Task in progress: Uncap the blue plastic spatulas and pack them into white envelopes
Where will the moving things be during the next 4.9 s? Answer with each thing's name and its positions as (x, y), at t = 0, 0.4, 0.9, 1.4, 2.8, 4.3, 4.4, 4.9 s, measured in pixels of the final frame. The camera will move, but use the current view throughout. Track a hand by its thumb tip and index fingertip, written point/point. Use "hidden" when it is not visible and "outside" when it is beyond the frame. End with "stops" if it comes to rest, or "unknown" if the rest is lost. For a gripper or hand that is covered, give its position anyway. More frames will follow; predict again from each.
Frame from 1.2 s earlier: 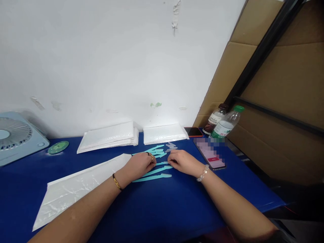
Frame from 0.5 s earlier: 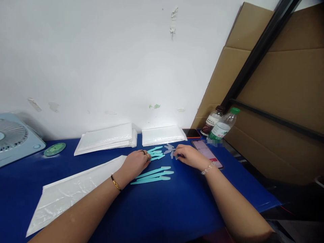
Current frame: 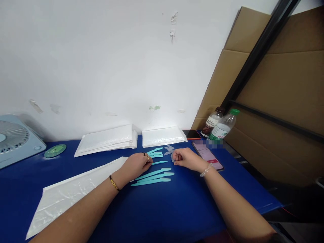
blue plastic spatula: (157, 163) (158, 163) (158, 166) (156, 170) hidden hidden hidden hidden
blue plastic spatula: hidden hidden hidden (154, 157) (157, 169) hidden hidden hidden
blue plastic spatula: hidden hidden hidden hidden (157, 157) (158, 163) (154, 167) (154, 167)
left hand: (150, 163)/(150, 167) (151, 163)/(150, 168) (154, 165)/(153, 170) (148, 159)/(148, 159) (154, 166)/(152, 165) (155, 165)/(151, 167) (155, 165)/(151, 166) (146, 157)/(144, 157)
right hand: (176, 164)/(175, 162) (170, 161)/(168, 163) (168, 164)/(165, 167) (175, 157)/(171, 157) (168, 159)/(164, 159) (167, 161)/(166, 162) (169, 158)/(168, 158) (173, 154)/(173, 154)

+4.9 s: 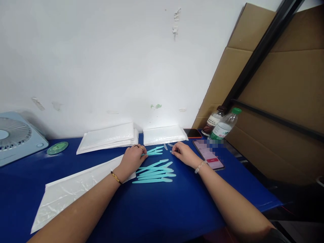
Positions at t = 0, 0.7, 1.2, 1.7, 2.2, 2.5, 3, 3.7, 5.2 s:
white bubble envelope: (74, 190) (74, 190) (74, 190) (74, 190) (74, 190) (74, 190) (74, 190) (74, 190) (121, 183)
bunch of blue plastic spatulas: (155, 173) (155, 173) (155, 173) (155, 173) (155, 173) (155, 173) (155, 173) (158, 169) (167, 155)
blue plastic spatula: (153, 153) (158, 158) (155, 163) (155, 163) hidden hidden hidden hidden hidden
blue plastic spatula: hidden (156, 151) (154, 153) (155, 155) (158, 160) (155, 160) (155, 160) hidden hidden
left hand: (147, 155)/(145, 155) (153, 159)/(151, 159) (148, 155)/(147, 155) (147, 155)/(145, 157) (153, 160)/(149, 162) (146, 152)/(145, 151) (146, 153)/(146, 154) (154, 180)/(154, 157) (132, 202)/(133, 166)
right hand: (173, 152)/(174, 152) (167, 157)/(166, 157) (168, 153)/(166, 153) (169, 153)/(169, 154) (166, 157)/(165, 158) (171, 147)/(169, 146) (169, 151)/(165, 150) (161, 178)/(156, 153) (176, 159)/(173, 157)

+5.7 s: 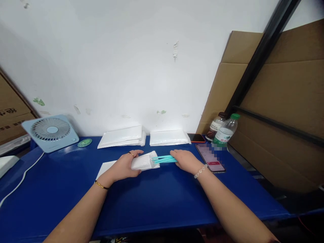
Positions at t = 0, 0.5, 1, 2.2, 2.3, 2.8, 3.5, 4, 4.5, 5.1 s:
white bubble envelope: (133, 166) (133, 172) (133, 172) stops
bunch of blue plastic spatulas: (165, 159) (159, 165) (163, 172) (163, 172) (163, 172) (163, 172) (159, 169) stops
blue plastic spatula: hidden hidden (165, 165) (172, 160) (172, 167) hidden hidden hidden hidden hidden
left hand: (139, 171)/(143, 153) (144, 176)/(150, 157) (145, 186)/(150, 159) (144, 186)/(150, 158) (144, 187)/(149, 158) (130, 195)/(140, 157) (118, 190)/(126, 162) stops
right hand: (178, 160)/(174, 158) (164, 167)/(157, 163) (173, 166)/(172, 166) (186, 164)/(187, 165) (187, 170)/(188, 170) (175, 179)/(169, 162) (165, 174)/(163, 168) (166, 171)/(167, 171) (164, 171)/(164, 171) (162, 171)/(158, 169)

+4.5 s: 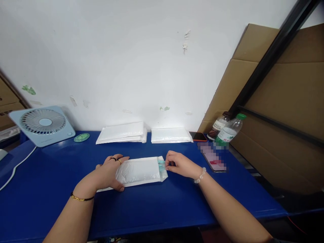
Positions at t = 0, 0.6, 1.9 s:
white bubble envelope: (134, 172) (134, 172) (139, 164)
left hand: (119, 189)/(128, 158) (120, 189)/(128, 159) (154, 191)/(158, 175)
right hand: (167, 169)/(167, 169) (165, 170)/(160, 167) (159, 175)/(157, 169)

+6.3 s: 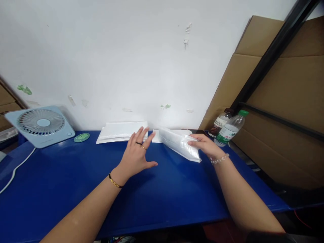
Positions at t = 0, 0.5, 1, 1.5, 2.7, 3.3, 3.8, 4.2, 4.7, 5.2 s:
white bubble envelope: (178, 143) (174, 156) (156, 144) (158, 137) hidden (148, 144) (147, 143) (146, 143) (137, 139) (137, 140)
bunch of blue plastic spatulas: hidden hidden hidden (179, 152) (175, 159) (173, 159) (165, 162) (172, 163) (167, 163) (173, 162)
left hand: (157, 162)/(156, 134) (156, 163)/(163, 140) (137, 150)/(147, 138) (151, 143)/(155, 131) unknown
right hand: (187, 143)/(184, 144) (182, 153)/(177, 150) (180, 138)/(174, 140) (176, 142)/(172, 147) (166, 164)/(164, 155) (165, 165)/(162, 151) (163, 163)/(159, 157) (167, 170)/(162, 151) (168, 168)/(163, 153) (164, 155)/(160, 148)

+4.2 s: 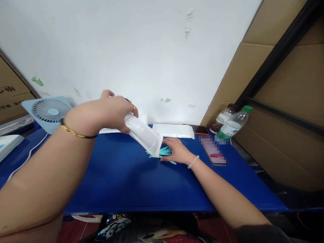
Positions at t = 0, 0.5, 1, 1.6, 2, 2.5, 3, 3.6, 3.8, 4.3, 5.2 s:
white bubble envelope: (143, 134) (135, 130) (135, 132) (142, 142) (139, 143) (114, 140) (108, 144) (97, 150) stops
blue plastic spatula: hidden hidden hidden hidden (164, 147) (155, 144) (155, 141) (164, 140) (157, 137) stops
left hand: (127, 130)/(134, 119) (125, 128)/(130, 118) (122, 130)/(127, 119) (133, 145)/(135, 137) (129, 146)/(131, 138) (105, 145)/(106, 135) unknown
right hand: (161, 162)/(159, 143) (163, 159)/(160, 145) (159, 147)/(156, 140) (160, 148)/(159, 144) (161, 148)/(162, 147) (167, 147)/(168, 148) (170, 141)/(170, 142) (174, 140)/(174, 141) (178, 139)/(178, 140) (169, 146)/(171, 146) (167, 146)/(168, 145)

